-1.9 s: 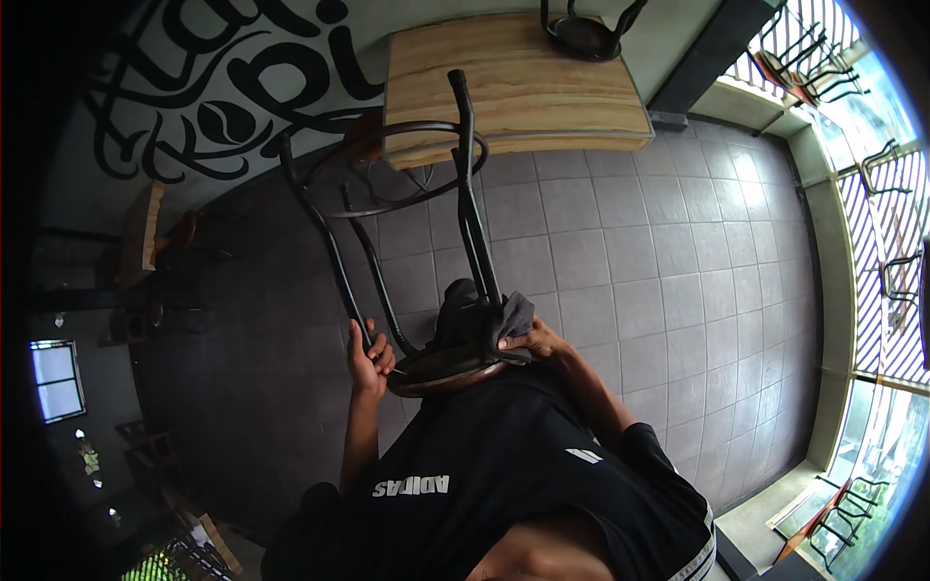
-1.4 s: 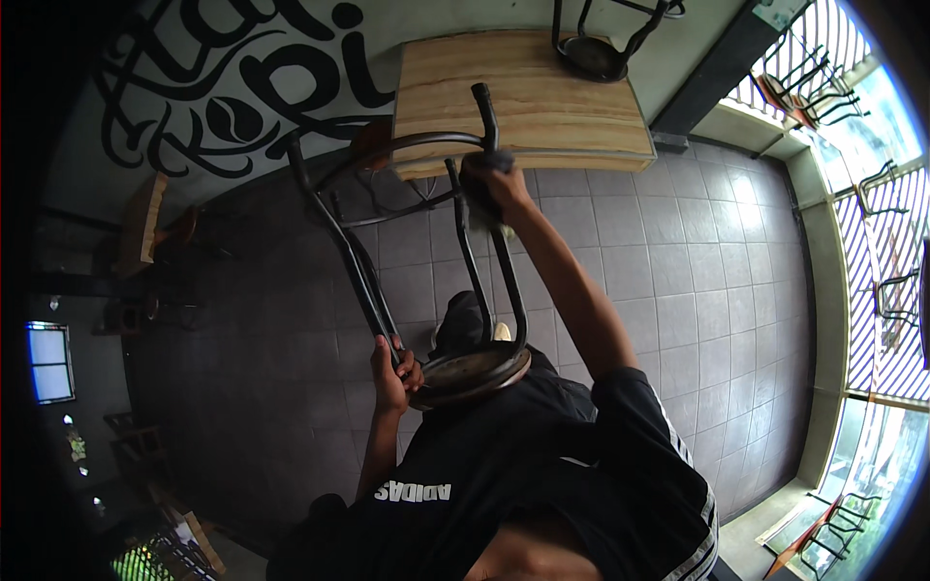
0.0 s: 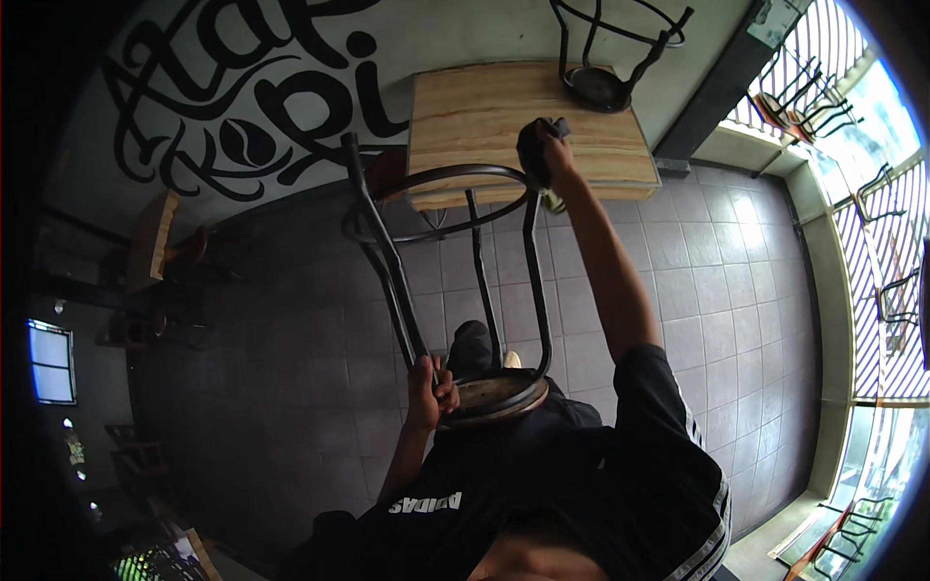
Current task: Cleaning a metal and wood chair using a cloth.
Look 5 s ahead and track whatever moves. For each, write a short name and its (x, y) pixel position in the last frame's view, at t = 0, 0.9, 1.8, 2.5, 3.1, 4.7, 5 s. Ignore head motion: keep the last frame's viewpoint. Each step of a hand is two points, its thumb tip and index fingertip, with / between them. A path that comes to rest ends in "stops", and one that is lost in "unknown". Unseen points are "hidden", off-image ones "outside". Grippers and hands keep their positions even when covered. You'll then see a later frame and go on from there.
dark grey and green cloth: (538, 153) (516, 167) (528, 151) (530, 162) (524, 172) (519, 291) (510, 215)
right hand: (538, 122)/(530, 131) (519, 156)/(532, 163) (516, 133)/(530, 142) (528, 126)/(529, 141) (523, 123)/(523, 140) (522, 258)/(516, 266) (512, 210)/(506, 224)

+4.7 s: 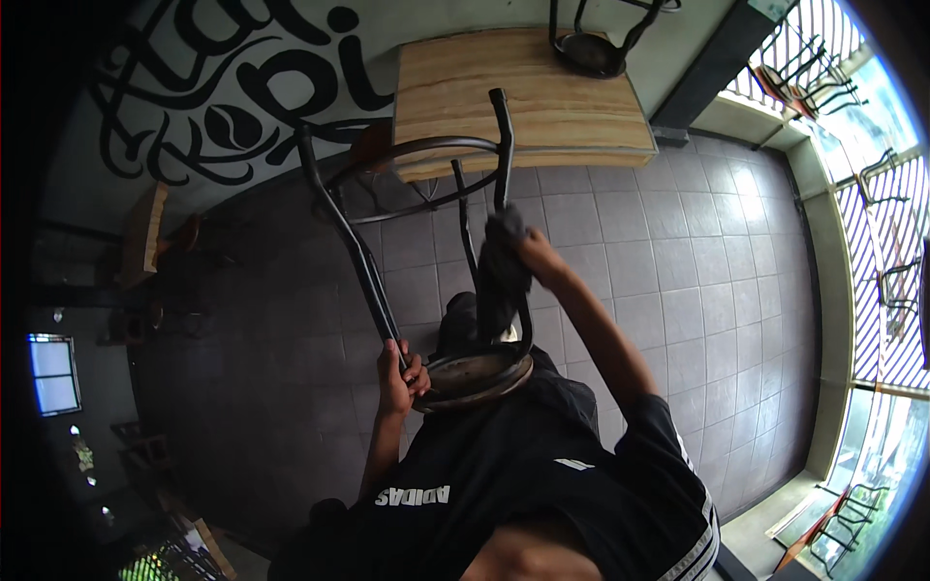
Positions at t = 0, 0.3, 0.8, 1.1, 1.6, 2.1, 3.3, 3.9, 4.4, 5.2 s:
metal stool with round wooden seat: (433, 261) (434, 266) (445, 270) (443, 269) (443, 265) (433, 266) (437, 265) (444, 265) (450, 264) (458, 265)
dark grey and green cloth: (501, 264) (490, 186) (521, 318) (518, 306) (505, 203) (518, 314) (491, 128) (524, 167) (512, 255) (568, 286)
left hand: (385, 341)/(410, 351) (384, 342)/(408, 352) (387, 328)/(410, 337) (388, 320)/(409, 330) (390, 330)/(412, 343) (382, 340)/(406, 348) (398, 340)/(419, 353) (409, 329)/(428, 344) (402, 332)/(423, 347) (405, 323)/(424, 339)
right hand: (504, 231)/(499, 238) (492, 182)/(487, 195) (510, 314)/(506, 320) (506, 309)/(504, 314) (493, 179)/(493, 185) (505, 312)/(506, 310) (493, 93)/(500, 112) (519, 168)/(521, 167) (517, 227)/(514, 240) (566, 286)/(562, 274)

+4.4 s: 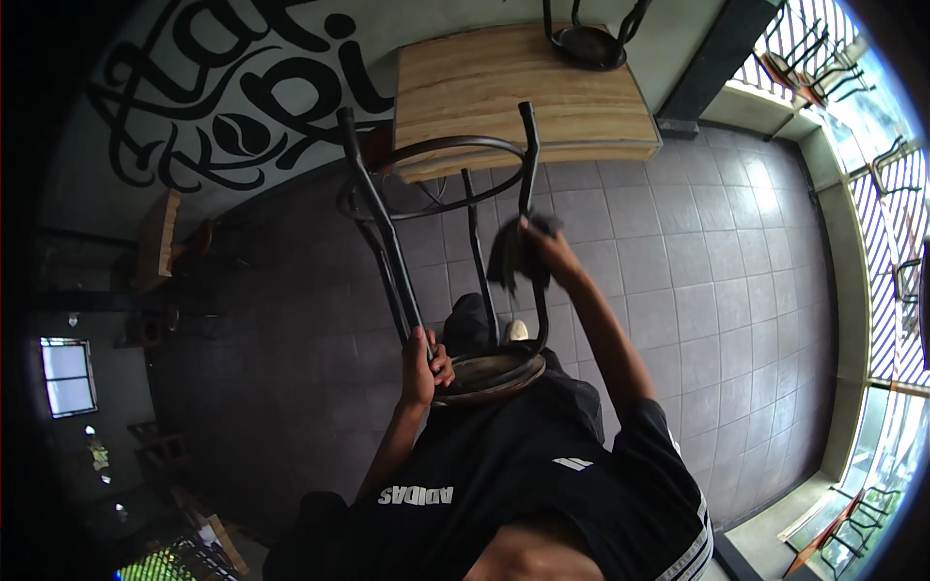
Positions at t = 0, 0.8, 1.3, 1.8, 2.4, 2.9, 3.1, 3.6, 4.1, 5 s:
metal stool with round wooden seat: (458, 261) (465, 262) (453, 263) (443, 260) (441, 260) (440, 263) (439, 263) (437, 262) (444, 259) (444, 256)
dark grey and green cloth: (520, 250) (577, 279) (406, 170) (395, 171) (434, 155) (490, 171) (495, 167) (490, 168) (445, 151) (486, 162)
left hand: (412, 329)/(433, 344) (414, 321)/(434, 336) (420, 321)/(438, 338) (430, 319)/(446, 336) (428, 327)/(447, 342) (421, 327)/(441, 339) unknown
right hand: (524, 222)/(522, 235) (574, 280)/(570, 268) (435, 188)/(422, 156) (414, 178)/(402, 145) (453, 154)/(451, 134) (510, 155)/(507, 132) (511, 159)/(507, 134) (511, 156)/(504, 136) (455, 144)/(450, 125) (500, 145)/(500, 133)

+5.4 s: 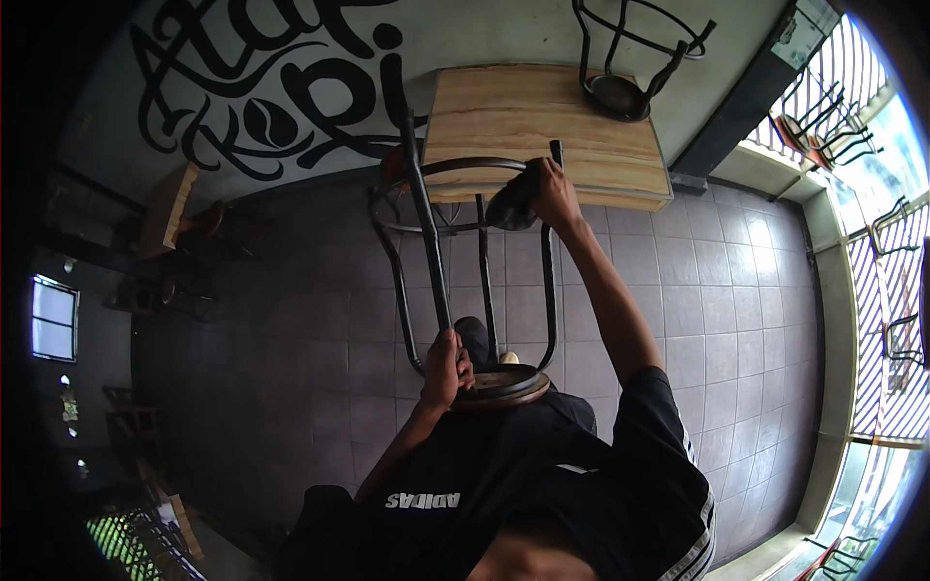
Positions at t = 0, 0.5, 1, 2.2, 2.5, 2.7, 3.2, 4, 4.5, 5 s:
dark grey and green cloth: (516, 200) (498, 175) (519, 198) (547, 190) (585, 189) (616, 168) (475, 181) (438, 177) (463, 182) (529, 177)
right hand: (532, 185)/(531, 166) (437, 169)/(436, 156) (504, 181)/(512, 172) (573, 192)/(567, 179) (639, 181)/(610, 161) (650, 158)/(633, 137) (495, 183)/(491, 143) (433, 182)/(428, 165) (458, 176)/(460, 159) (518, 190)/(529, 173)

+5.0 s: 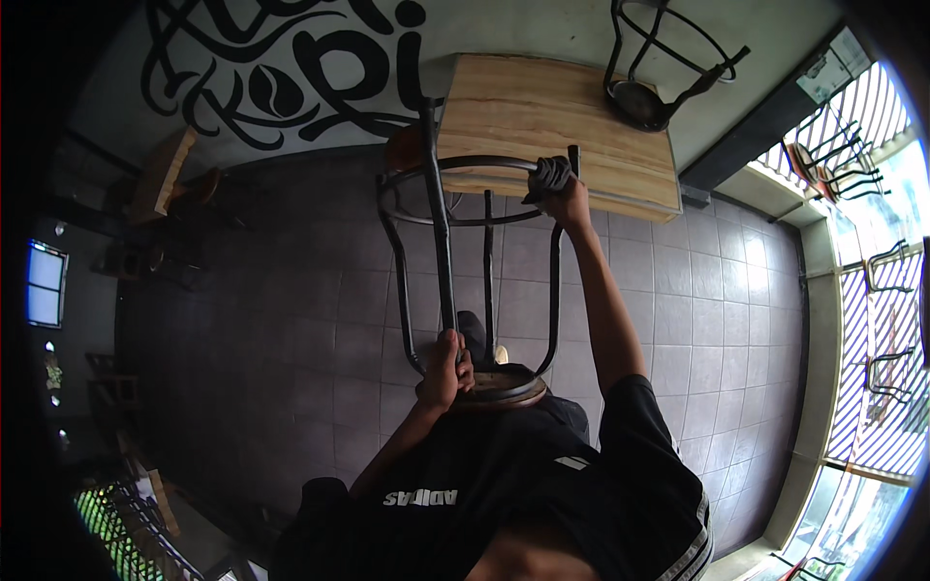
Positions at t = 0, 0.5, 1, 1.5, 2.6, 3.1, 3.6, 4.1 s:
metal stool with round wooden seat: (478, 270) (497, 261) (493, 260) (488, 263) (478, 277) (463, 276) (384, 250) (327, 241)
dark grey and green cloth: (548, 179) (505, 154) (497, 170) (492, 184) (539, 165) (478, 186) (513, 274) (376, 349)
left hand: (449, 329)/(465, 347) (469, 316)/(477, 336) (468, 318)/(478, 334) (400, 477)/(511, 426) (446, 331)/(469, 357) (437, 330)/(459, 354) (348, 292)/(377, 311) (295, 267)/(323, 283)
right hand: (535, 191)/(548, 175) (517, 165)/(520, 138) (480, 162)/(492, 151) (475, 173)/(482, 156) (540, 186)/(547, 173) (501, 191)/(501, 156) (512, 303)/(497, 277) (397, 376)/(389, 334)

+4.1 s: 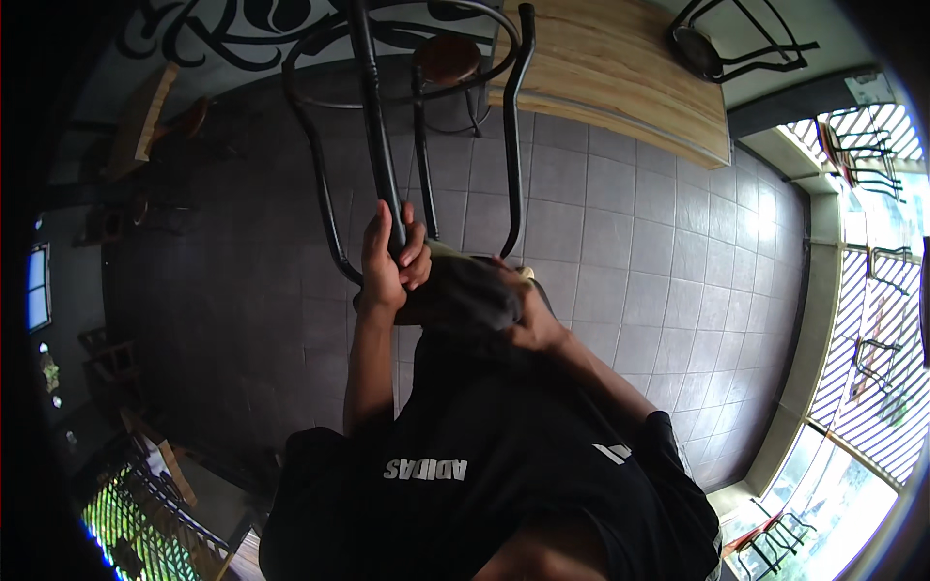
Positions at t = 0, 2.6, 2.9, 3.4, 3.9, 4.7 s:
metal stool with round wooden seat: (418, 167) (422, 190) (420, 179) (418, 185) (439, 234) (417, 246)
dark grey and green cloth: (468, 295) (671, 318) (498, 264) (538, 262) (566, 236) (502, 210)
left hand: (373, 202)/(412, 222) (334, 176)/(366, 194) (340, 166)/(373, 184) (329, 169)/(359, 185) (373, 268)/(353, 238) (401, 292)/(391, 292)
right hand: (499, 326)/(481, 277) (732, 372)/(727, 305) (461, 321)/(464, 264) (567, 239)/(546, 223) (528, 183)/(546, 201) (449, 294)/(445, 259)

